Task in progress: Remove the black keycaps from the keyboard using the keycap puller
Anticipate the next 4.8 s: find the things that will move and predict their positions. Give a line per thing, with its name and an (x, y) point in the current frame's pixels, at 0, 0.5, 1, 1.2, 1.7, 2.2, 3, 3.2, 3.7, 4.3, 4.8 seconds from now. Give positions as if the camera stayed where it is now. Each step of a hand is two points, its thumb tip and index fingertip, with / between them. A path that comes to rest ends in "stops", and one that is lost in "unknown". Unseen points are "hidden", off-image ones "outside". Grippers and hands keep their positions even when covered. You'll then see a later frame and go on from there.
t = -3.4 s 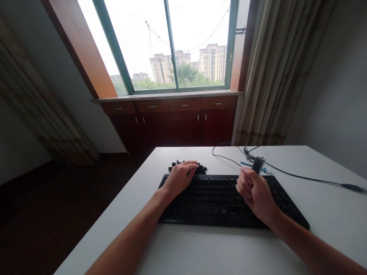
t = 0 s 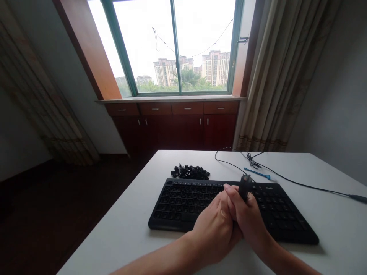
dark-handled wire keycap puller: (243, 192) (256, 204) (266, 192) (258, 187) (248, 192) (253, 203) (245, 199) (240, 198) (240, 190) (246, 198) (274, 199)
left hand: (244, 228)/(242, 190) (246, 229)/(243, 192) (243, 227)/(239, 200) (246, 240)/(238, 203) (251, 267)/(232, 182) (257, 261)/(243, 192) (244, 229)/(240, 191) (245, 228)/(242, 190) (244, 225)/(236, 194) (240, 223)/(239, 192) (238, 219)/(238, 198)
right hand: (225, 186)/(236, 208) (236, 189)/(243, 217) (243, 177)/(254, 203) (240, 175)/(252, 198) (230, 184)/(240, 205) (236, 191)/(242, 216) (226, 190)/(235, 211) (222, 191)/(225, 203) (230, 184)/(227, 185) (231, 191)/(238, 213) (249, 181)/(257, 207)

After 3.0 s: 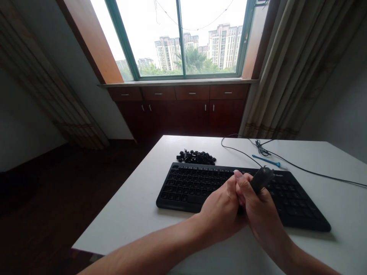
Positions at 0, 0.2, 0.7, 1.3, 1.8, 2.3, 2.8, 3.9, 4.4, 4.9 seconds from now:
dark-handled wire keycap puller: (256, 185) (250, 184) (250, 176) (257, 184) (294, 187) (266, 169) (263, 170) (256, 173) (247, 170) (248, 167)
left hand: (251, 213)/(249, 176) (252, 211)/(251, 175) (251, 209)/(243, 179) (246, 207)/(247, 177) (245, 203)/(245, 183) (250, 216)/(238, 199) (226, 181)/(227, 178) (233, 190)/(230, 174) (231, 180)/(234, 176) (226, 171)/(227, 169)
right hand: (236, 175)/(243, 196) (231, 176)/(233, 187) (239, 170)/(235, 170) (241, 176)/(247, 198) (264, 166)/(271, 194) (262, 151)/(266, 168) (262, 151)/(265, 167) (264, 150)/(257, 166) (246, 159)/(241, 170) (243, 161)/(237, 161)

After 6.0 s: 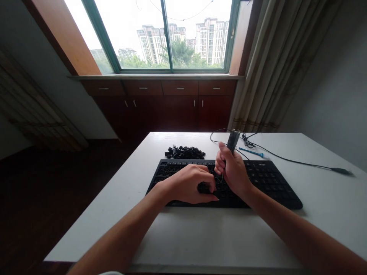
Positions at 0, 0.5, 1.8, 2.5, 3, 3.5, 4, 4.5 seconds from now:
dark-handled wire keycap puller: (230, 150) (228, 160) (223, 174) (228, 176) (248, 161) (242, 156) (234, 159) (233, 159)
small black keycap: hidden hidden hidden hidden (217, 182) (197, 153) (172, 150) (173, 151)
right hand: (220, 141)/(223, 159) (219, 153)/(222, 170) (212, 169)/(219, 188) (211, 175)/(220, 191) (234, 153)/(238, 172) (230, 150)/(235, 167) (220, 156)/(229, 171) (219, 156)/(228, 172)

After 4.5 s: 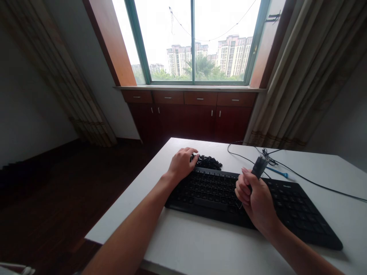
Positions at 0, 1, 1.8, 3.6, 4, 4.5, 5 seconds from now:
dark-handled wire keycap puller: (256, 174) (245, 179) (246, 184) (242, 185) (251, 176) (238, 174) (229, 179)
long black spacebar keycap: (210, 204) (210, 204) (210, 204) (210, 204) (210, 204) (207, 200) (197, 201)
left hand: (199, 155)/(200, 154) (224, 213)/(224, 205) (224, 210)/(221, 205) (228, 218)/(231, 185) (227, 216)/(226, 194) (209, 205)/(212, 198) (209, 211)/(212, 196)
right hand: (240, 169)/(249, 187) (236, 172)/(240, 190) (234, 178)/(237, 195) (234, 179)/(230, 197) (243, 166)/(241, 184) (231, 167)/(230, 183) (222, 175)/(218, 188)

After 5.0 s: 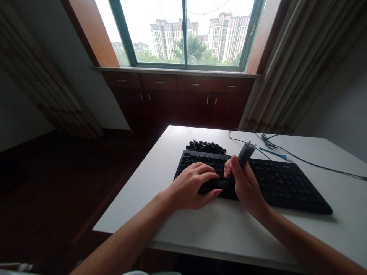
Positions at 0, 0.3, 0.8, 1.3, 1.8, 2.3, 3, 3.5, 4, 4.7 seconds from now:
dark-handled wire keycap puller: (241, 161) (212, 164) (220, 155) (225, 159) (226, 156) (244, 148) (223, 176) (224, 179) (250, 149) (274, 143)
long black spacebar keycap: (216, 183) (209, 188) (209, 187) (211, 185) (214, 183) (221, 179) (208, 179) (208, 177) (219, 145) (248, 151)
left hand: (220, 192)/(222, 178) (219, 194)/(216, 171) (221, 193)/(216, 180) (221, 190)/(225, 169) (219, 185)/(223, 180) (219, 184)/(221, 180) (212, 194)/(213, 184) (208, 180)/(213, 179) (217, 148)/(218, 145) (245, 150)/(243, 149)
right hand: (234, 158)/(229, 170) (204, 168)/(206, 172) (210, 157)/(213, 171) (214, 161)/(215, 166) (213, 156)/(217, 164) (234, 143)/(237, 156) (216, 192)/(225, 183) (216, 186)/(220, 184) (242, 150)/(250, 157) (266, 140)/(270, 150)

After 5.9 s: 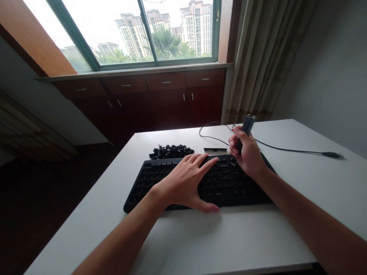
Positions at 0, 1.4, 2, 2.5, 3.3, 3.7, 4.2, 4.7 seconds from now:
dark-handled wire keycap puller: (242, 137) (239, 141) (238, 143) (234, 143) (221, 148) (223, 150) (226, 149) (228, 150)
left hand: (218, 214)/(221, 158) (227, 198)/(224, 173) (226, 192)/(224, 173) (227, 188)/(225, 174) (224, 174)/(220, 156) (231, 167)/(235, 162) (227, 166)/(231, 163) (228, 167)/(233, 162)
right hand: (234, 127)/(235, 132) (228, 131)/(235, 146) (227, 134)/(229, 144) (225, 137)/(226, 149) (213, 154)/(210, 153) (216, 155)/(224, 158) (216, 153)/(220, 160) (219, 152)/(223, 158)

